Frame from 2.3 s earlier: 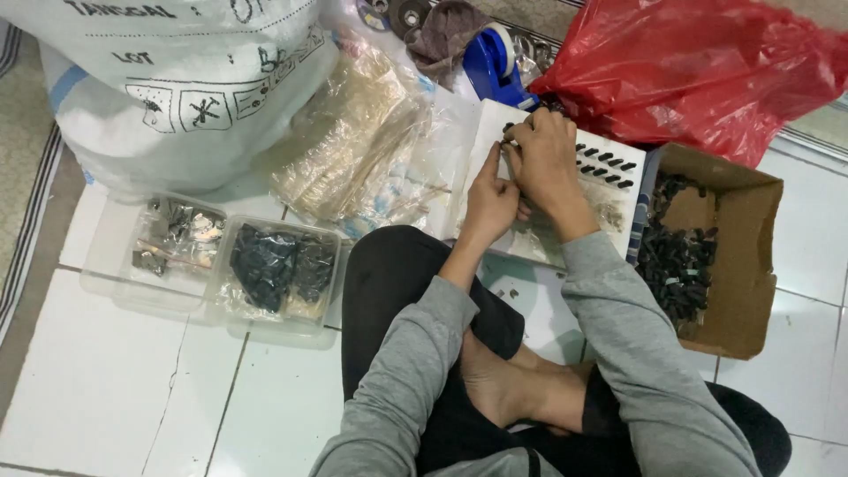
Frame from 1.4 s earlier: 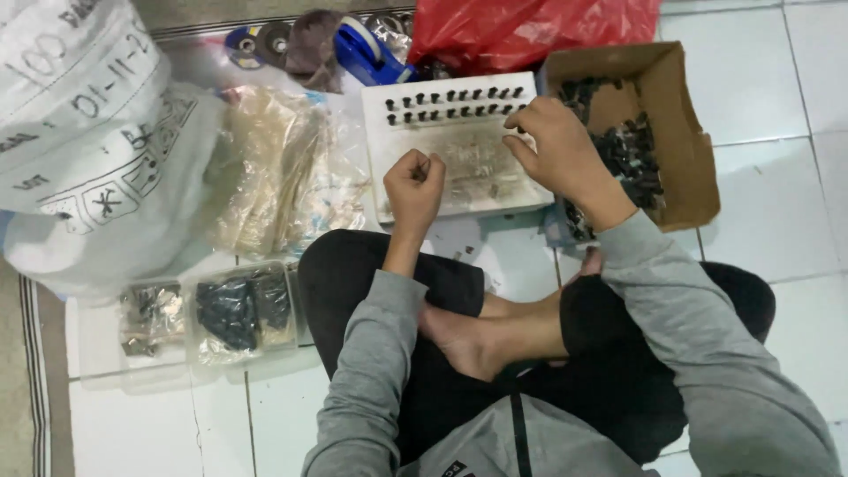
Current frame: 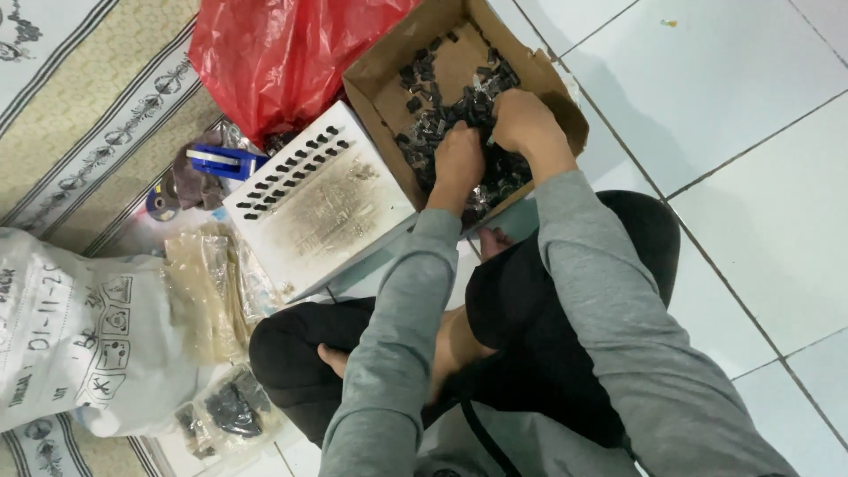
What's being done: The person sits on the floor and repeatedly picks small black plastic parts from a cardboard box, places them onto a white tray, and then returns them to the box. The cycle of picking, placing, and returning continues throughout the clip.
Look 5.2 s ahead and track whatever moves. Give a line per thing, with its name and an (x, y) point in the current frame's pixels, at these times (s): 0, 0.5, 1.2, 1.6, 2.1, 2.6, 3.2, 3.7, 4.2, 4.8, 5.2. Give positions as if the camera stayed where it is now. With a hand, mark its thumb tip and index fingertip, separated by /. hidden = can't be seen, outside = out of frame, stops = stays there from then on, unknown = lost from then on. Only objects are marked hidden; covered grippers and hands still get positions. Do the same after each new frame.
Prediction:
small black plastic part: hidden hidden hidden hidden (364, 219) (365, 207) (372, 213) (372, 204) (368, 150) stops
left hand: (473, 148)/(470, 146) (471, 136)/(476, 129) (467, 150)/(470, 144) (462, 139)/(464, 134) (347, 233)/(346, 219) (335, 221)/(340, 212) (342, 226)/(343, 218) (347, 220)/(346, 208) (342, 200)/(329, 171) (354, 195)/(342, 169) (357, 195)/(344, 168)
right hand: (504, 123)/(506, 138) (489, 131)/(490, 133) (491, 122)/(501, 123) (495, 121)/(499, 132) (369, 203)/(368, 206) (355, 211)/(354, 214) (360, 220)/(361, 224) (348, 218)/(349, 209) (351, 157)/(349, 155) stops

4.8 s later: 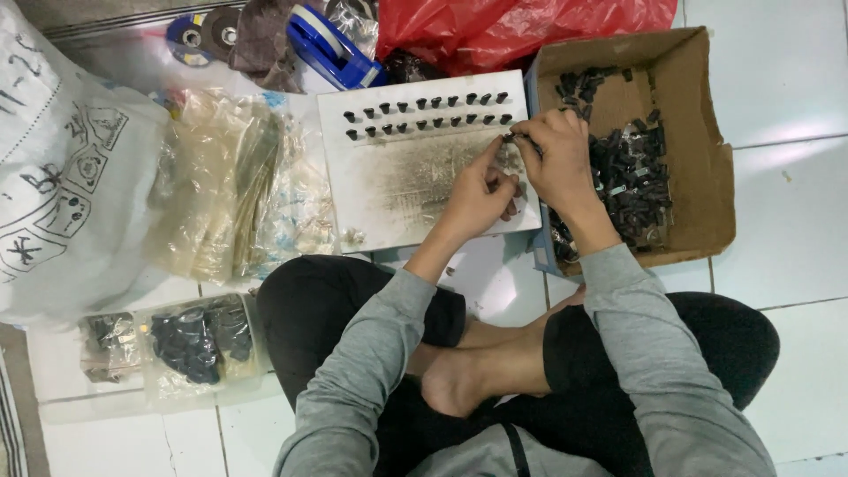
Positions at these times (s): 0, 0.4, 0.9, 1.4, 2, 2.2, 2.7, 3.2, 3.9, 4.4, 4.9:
left hand: (513, 179)/(501, 142) (514, 180)/(501, 142) (515, 180)/(501, 141) (514, 178)/(497, 136) (606, 222)/(609, 201) (601, 209)/(610, 196) (592, 179)/(592, 175) (610, 163)/(607, 156) (627, 163)/(618, 157) (623, 178)/(621, 172) (510, 211)/(511, 203)
right hand: (517, 137)/(513, 134) (521, 135)/(515, 130) (521, 138)/(515, 130) (534, 132)/(527, 125) (645, 221)/(648, 204) (643, 212)/(630, 197) (650, 181)/(640, 166) (629, 163)/(618, 171) (625, 162)/(632, 165) (657, 175)/(650, 184) (598, 190)/(589, 184)

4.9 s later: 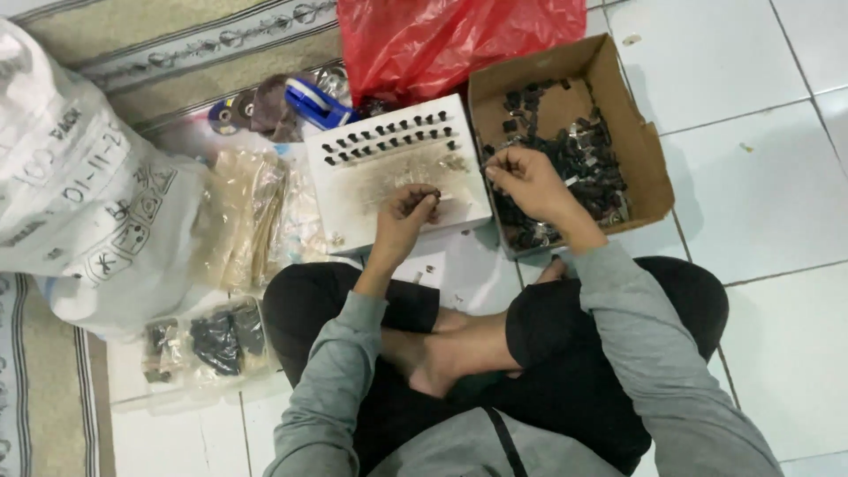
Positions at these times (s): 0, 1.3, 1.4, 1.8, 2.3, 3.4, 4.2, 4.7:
small black plastic part: (436, 195) (431, 184) (431, 185) (435, 186) (439, 189) (435, 180) (448, 153) (449, 152)
left hand: (434, 197)/(437, 192) (413, 183)/(418, 176) (414, 184)/(419, 178) (416, 184)/(419, 177) (419, 187)/(422, 179) (416, 178)/(421, 168) (441, 183)/(433, 156) (443, 184)/(435, 156)
right hand: (494, 170)/(489, 167) (427, 181)/(425, 184) (429, 184)/(427, 187) (431, 184)/(432, 184) (435, 189)/(434, 192) (427, 185)/(430, 180) (447, 152)/(444, 146) (449, 155)/(443, 145)

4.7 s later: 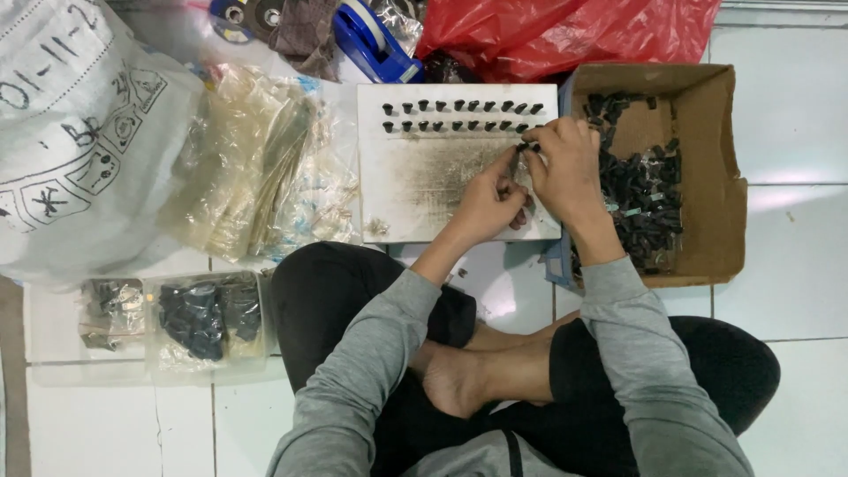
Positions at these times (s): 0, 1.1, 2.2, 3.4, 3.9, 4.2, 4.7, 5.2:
left hand: (522, 192)/(513, 153) (611, 236)/(619, 224) (628, 215)/(623, 207) (603, 223)/(598, 218) (600, 229)/(604, 226) (618, 194)/(622, 183) (613, 189)/(616, 190) (606, 195)/(606, 197)
right hand: (528, 155)/(528, 142) (652, 236)/(656, 221) (632, 208)/(630, 210) (614, 224)/(607, 236) (636, 209)/(631, 201) (632, 193)/(626, 196) (631, 199)/(622, 190) (632, 193)/(628, 185)

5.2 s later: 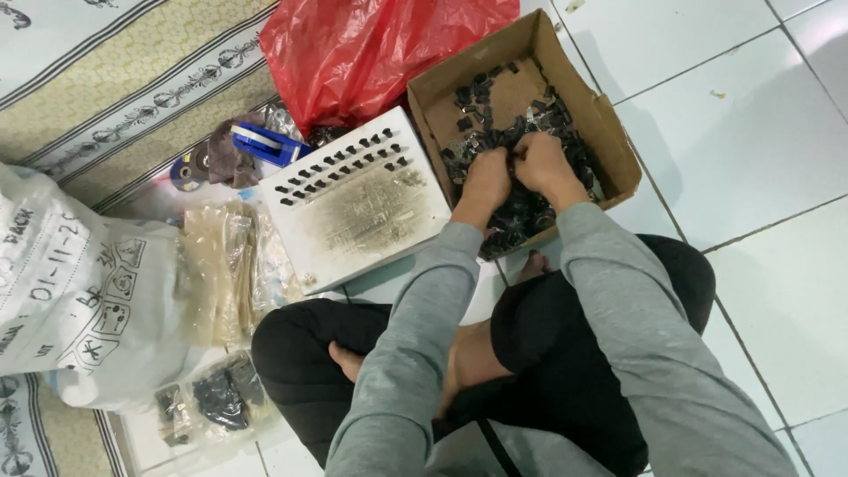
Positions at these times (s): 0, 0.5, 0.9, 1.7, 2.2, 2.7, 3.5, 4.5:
small black plastic part: hidden hidden (397, 207) (369, 205) (371, 209) (371, 207) (376, 204) (379, 168)
left hand: (498, 168)/(504, 168) (499, 168)/(498, 158) (391, 215)/(389, 204) (353, 212)/(353, 205) (355, 215)/(355, 209) (353, 213)/(354, 206) (358, 209)/(359, 200) (372, 216)/(360, 184)
right hand: (517, 155)/(515, 149) (523, 147)/(519, 144) (443, 184)/(438, 175) (366, 203)/(363, 199) (366, 210)/(364, 206) (368, 211)/(365, 203) (367, 209)/(368, 199) (374, 173)/(372, 170)

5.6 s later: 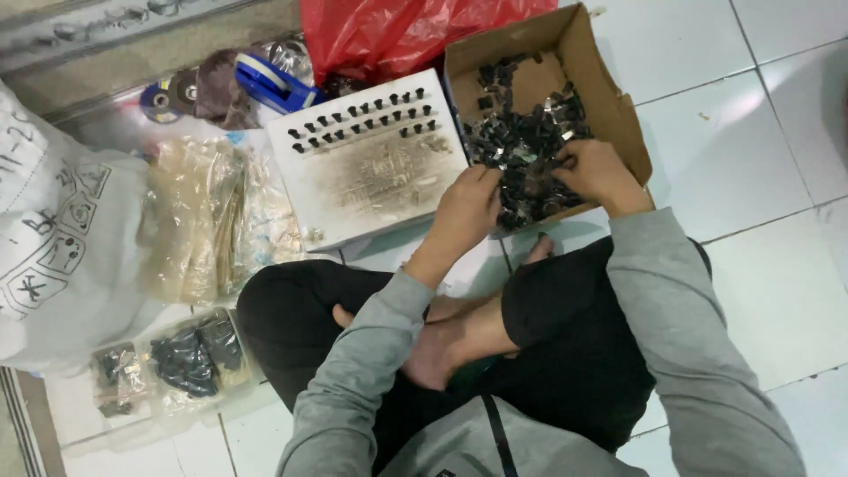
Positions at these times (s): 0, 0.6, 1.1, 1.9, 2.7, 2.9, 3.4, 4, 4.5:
left hand: (493, 189)/(501, 176) (517, 165)/(519, 173) (530, 155)/(528, 155) (545, 142)/(553, 131) (545, 143)/(549, 136) (542, 149)/(538, 145) (535, 157)/(531, 152) (542, 156)/(546, 157) (431, 177)/(439, 178)
right hand: (557, 172)/(558, 160) (533, 171)/(531, 162) (540, 156)/(540, 160) (573, 151)/(572, 143) (558, 141)/(557, 141) (552, 148)/(550, 146) (551, 153)/(546, 151) (573, 141)/(564, 145) (526, 135)/(522, 123)

